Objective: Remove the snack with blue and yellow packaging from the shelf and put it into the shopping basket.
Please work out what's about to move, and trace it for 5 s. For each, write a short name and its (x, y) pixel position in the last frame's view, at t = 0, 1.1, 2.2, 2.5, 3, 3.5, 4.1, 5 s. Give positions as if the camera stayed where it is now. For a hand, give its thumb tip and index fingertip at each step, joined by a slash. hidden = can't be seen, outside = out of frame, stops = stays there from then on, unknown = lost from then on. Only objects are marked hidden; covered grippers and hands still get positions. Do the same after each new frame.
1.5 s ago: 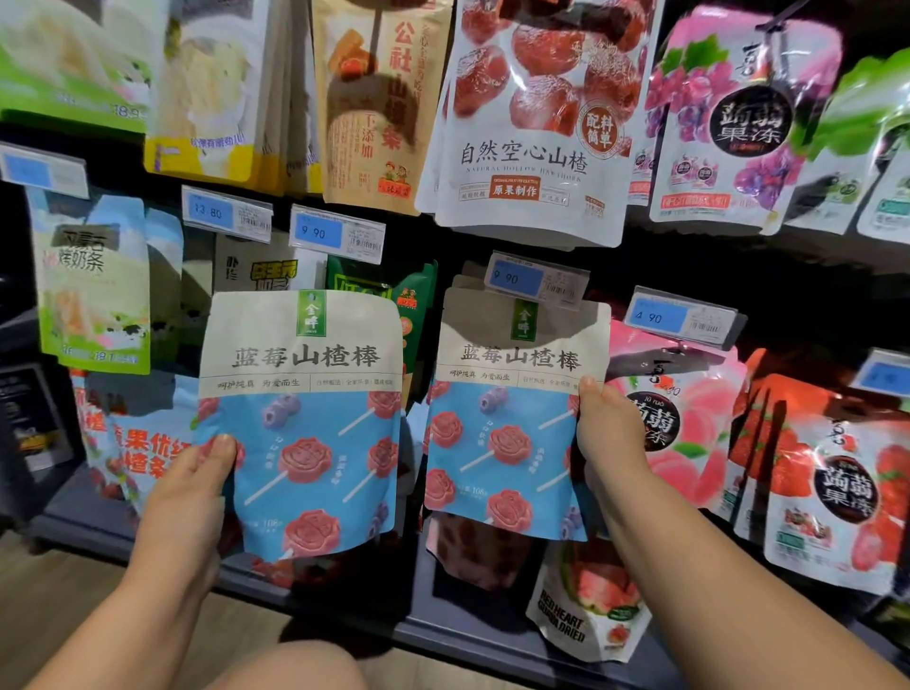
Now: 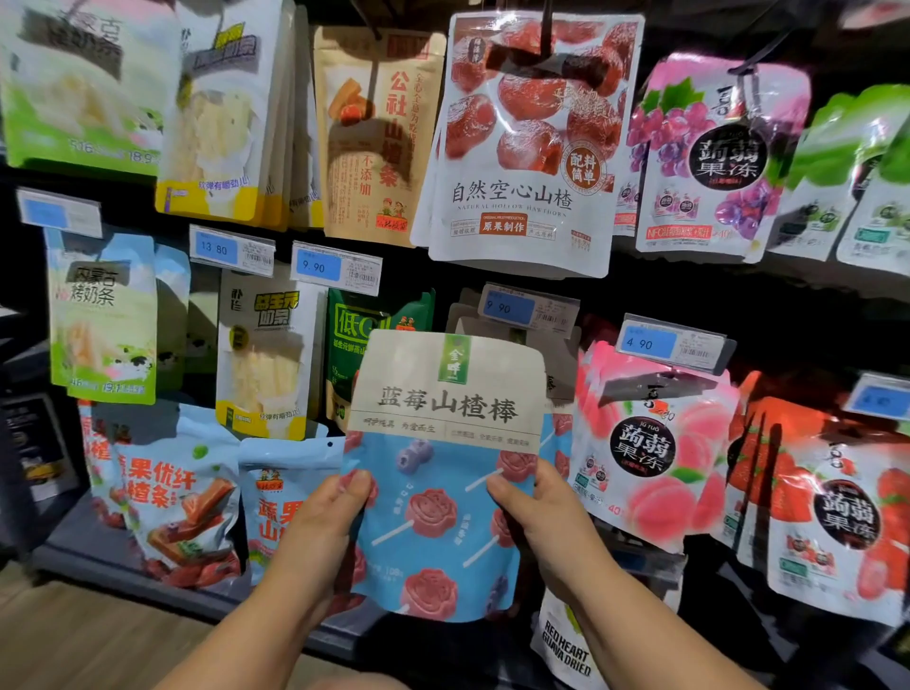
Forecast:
blue and white hawthorn lollipop pouch: (441, 474) (505, 437) (508, 432) (501, 428) (496, 411) (496, 405) (500, 407) (570, 438)
left hand: (369, 469)/(384, 485) (451, 446)/(459, 456) (506, 460)/(465, 386) (493, 442)/(461, 375) (485, 424)/(463, 377) (491, 416)/(464, 368) (484, 447)/(453, 404) outside
right hand: (486, 481)/(487, 459) (550, 444)/(552, 434) (550, 441)/(581, 404) (519, 449)/(557, 395) (520, 428)/(555, 394) (528, 420)/(546, 405) (531, 459)/(545, 417) outside

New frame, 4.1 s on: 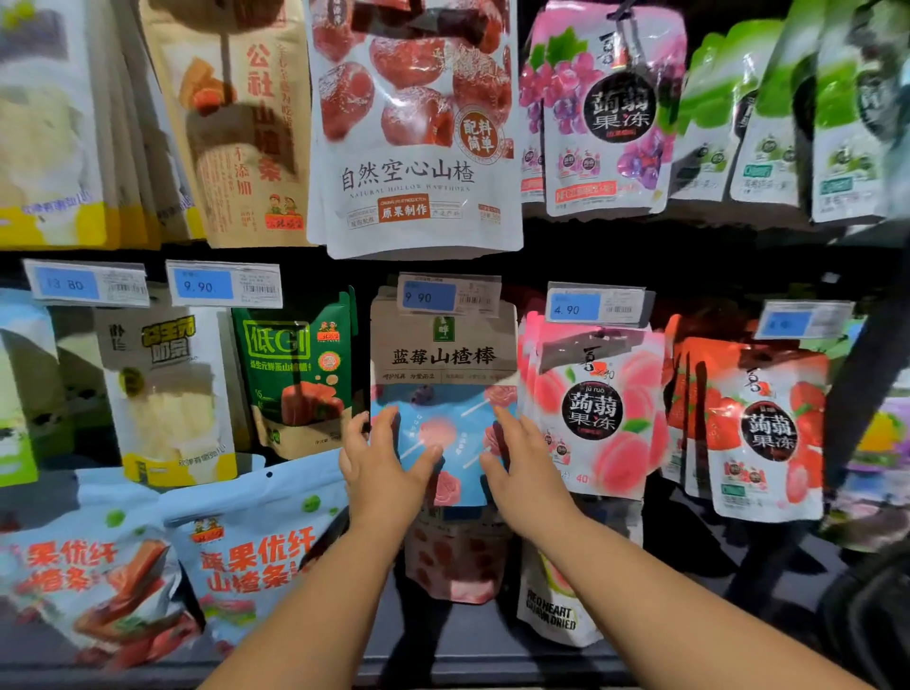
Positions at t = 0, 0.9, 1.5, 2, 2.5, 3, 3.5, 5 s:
blue and white hawthorn lollipop pouch: (442, 403) (518, 422) hidden hidden hidden hidden hidden hidden
left hand: (435, 445)/(395, 406) outside outside outside outside outside outside outside
right hand: (484, 448)/(492, 401) outside outside outside outside outside outside outside

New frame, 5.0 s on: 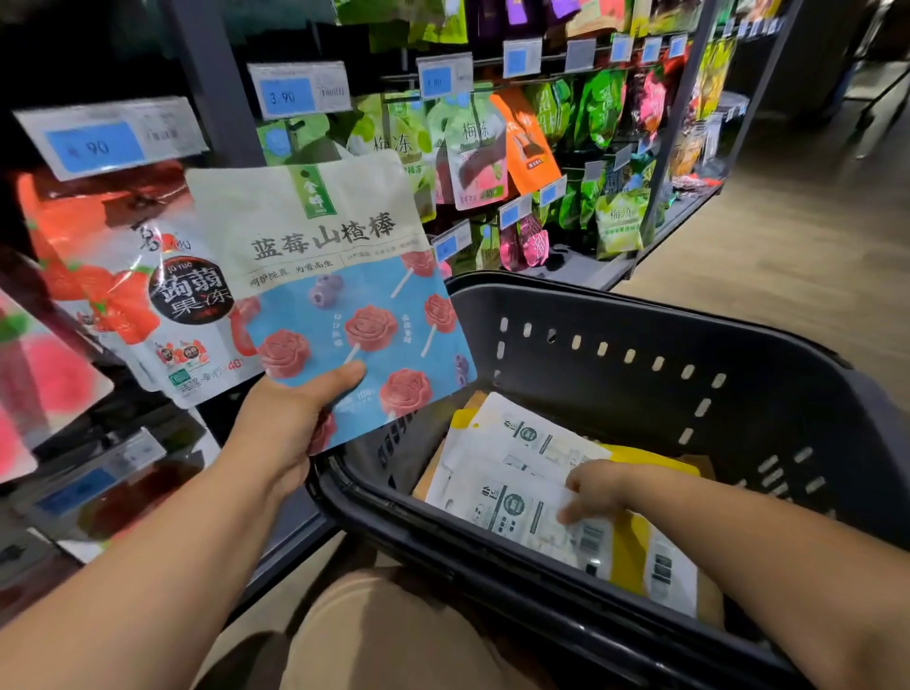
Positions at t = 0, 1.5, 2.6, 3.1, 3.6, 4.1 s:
blue and white hawthorn lollipop pouch: (338, 296) (346, 302) (333, 311) (330, 314) (342, 310) (403, 312)
white and yellow milk stick pouch: (533, 515) (542, 351) (497, 300) (480, 317) (468, 307) (493, 348)
left hand: (360, 369)/(357, 348) (373, 376)/(360, 347) (426, 377)/(423, 356) (425, 384)/(421, 360) (432, 376)/(425, 352) (465, 395)/(441, 369)
right hand: (555, 512)/(568, 487) (566, 372)/(556, 361) (535, 306)/(525, 285) (473, 347)/(507, 299) (425, 364)/(491, 298) (447, 351)/(469, 336)

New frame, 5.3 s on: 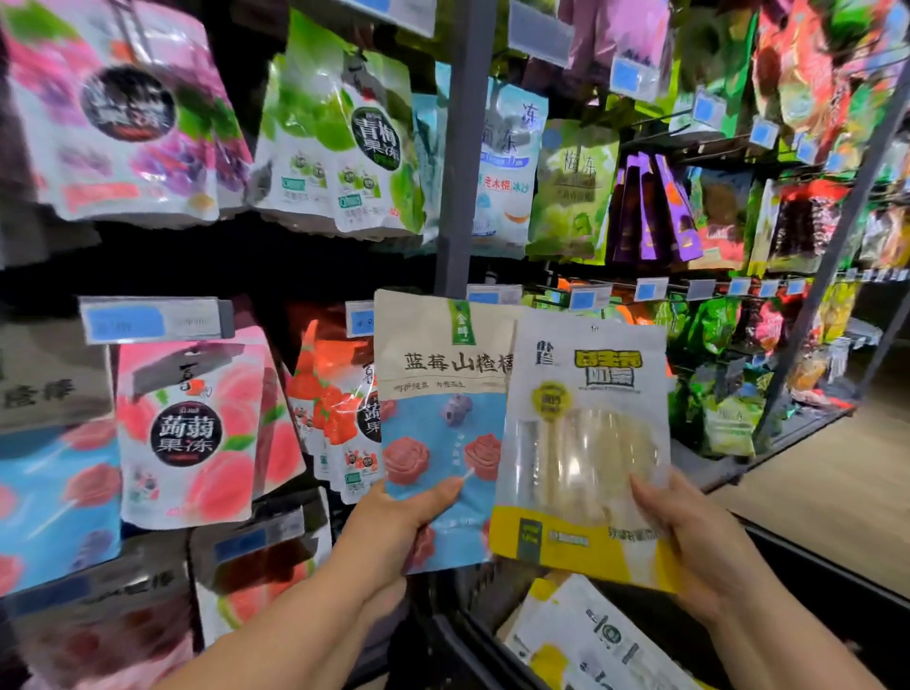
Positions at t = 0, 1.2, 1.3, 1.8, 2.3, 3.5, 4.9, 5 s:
blue and white hawthorn lollipop pouch: (444, 427) outside outside outside outside outside outside outside
white and yellow milk stick pouch: (587, 448) outside outside outside outside outside outside outside
left hand: (462, 492)/(459, 468) outside outside outside outside outside outside outside
right hand: (633, 479)/(608, 448) (126, 486)/(98, 479) (92, 493)/(59, 493) outside outside outside outside (1, 534)/outside

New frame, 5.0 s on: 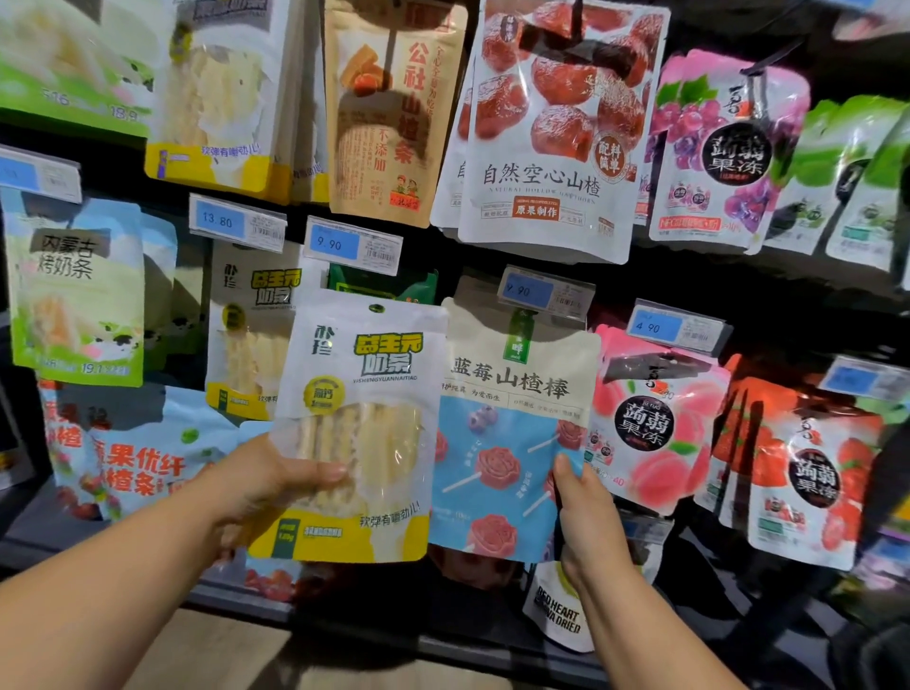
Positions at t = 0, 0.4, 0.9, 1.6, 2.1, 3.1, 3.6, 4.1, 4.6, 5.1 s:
blue and white hawthorn lollipop pouch: (509, 434) (518, 421) (519, 413) (518, 399) (499, 403) stops
white and yellow milk stick pouch: (355, 427) (356, 427) (361, 427) (368, 429) (369, 417) (308, 400) (294, 368) (301, 361) (312, 350) (302, 341)
left hand: (352, 496)/(363, 434) (351, 500)/(363, 442) (356, 500)/(367, 442) (361, 496)/(370, 446) (350, 479)/(359, 434) (237, 436)/(252, 411) (210, 399)/(207, 381) (222, 382)/(198, 367) (233, 364)/(181, 346) (238, 369)/(189, 353)
right hand: (553, 454)/(534, 448) (568, 444)/(551, 444) (573, 435)/(560, 435) (559, 410)/(551, 433) (553, 451)/(598, 449) (287, 424)/(292, 395) (251, 392)/(257, 369) (263, 381)/(271, 360) (271, 372)/(279, 366) (290, 374)/(300, 396)

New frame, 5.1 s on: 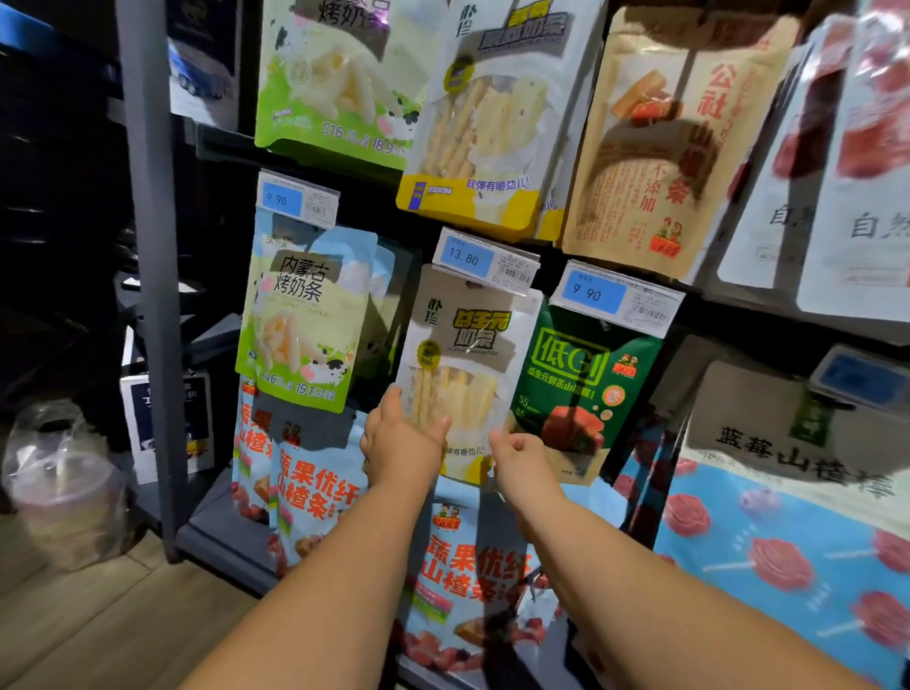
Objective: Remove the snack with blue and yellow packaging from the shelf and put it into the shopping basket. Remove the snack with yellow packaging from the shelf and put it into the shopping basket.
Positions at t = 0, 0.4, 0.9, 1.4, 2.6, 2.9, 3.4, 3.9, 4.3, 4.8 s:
white and yellow milk stick pouch: (462, 374) (425, 377) (425, 377) hidden hidden hidden hidden hidden hidden hidden
left hand: (442, 411)/(393, 385) (552, 477)/(524, 468) outside unknown
right hand: (489, 423)/(499, 451) (617, 478)/(612, 492) outside unknown

